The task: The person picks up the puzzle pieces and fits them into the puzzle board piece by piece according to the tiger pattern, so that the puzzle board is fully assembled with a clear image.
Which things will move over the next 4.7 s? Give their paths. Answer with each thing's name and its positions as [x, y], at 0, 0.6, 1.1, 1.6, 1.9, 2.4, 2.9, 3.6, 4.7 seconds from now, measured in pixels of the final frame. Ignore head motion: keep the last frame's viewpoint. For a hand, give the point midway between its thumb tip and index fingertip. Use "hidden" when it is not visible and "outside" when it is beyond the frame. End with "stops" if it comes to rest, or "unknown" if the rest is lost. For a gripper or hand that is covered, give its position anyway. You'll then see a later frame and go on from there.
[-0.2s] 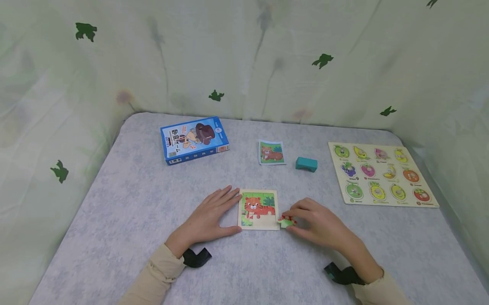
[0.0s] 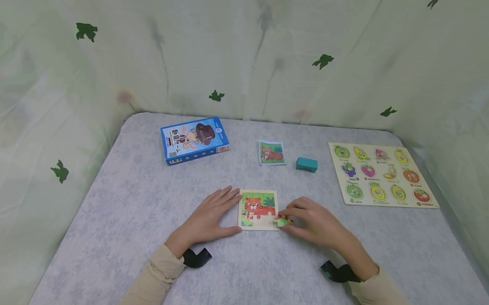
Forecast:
mostly green puzzle piece: [282, 222] [269, 221] [261, 221] stops
right hand: [274, 223] [262, 221] [253, 222] [250, 223] [250, 223] [250, 223] [250, 222] [266, 221] [297, 224]

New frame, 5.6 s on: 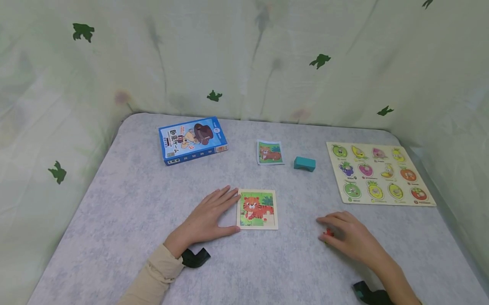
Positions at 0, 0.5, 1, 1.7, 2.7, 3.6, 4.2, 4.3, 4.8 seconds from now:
orange and green puzzle piece: [329, 234] [329, 236] [329, 236] [329, 235] [317, 223] [298, 211] [292, 211] [291, 211] [284, 215]
right hand: [311, 230] [319, 236] [319, 237] [322, 238] [309, 225] [290, 213] [285, 212] [284, 212] [277, 215]

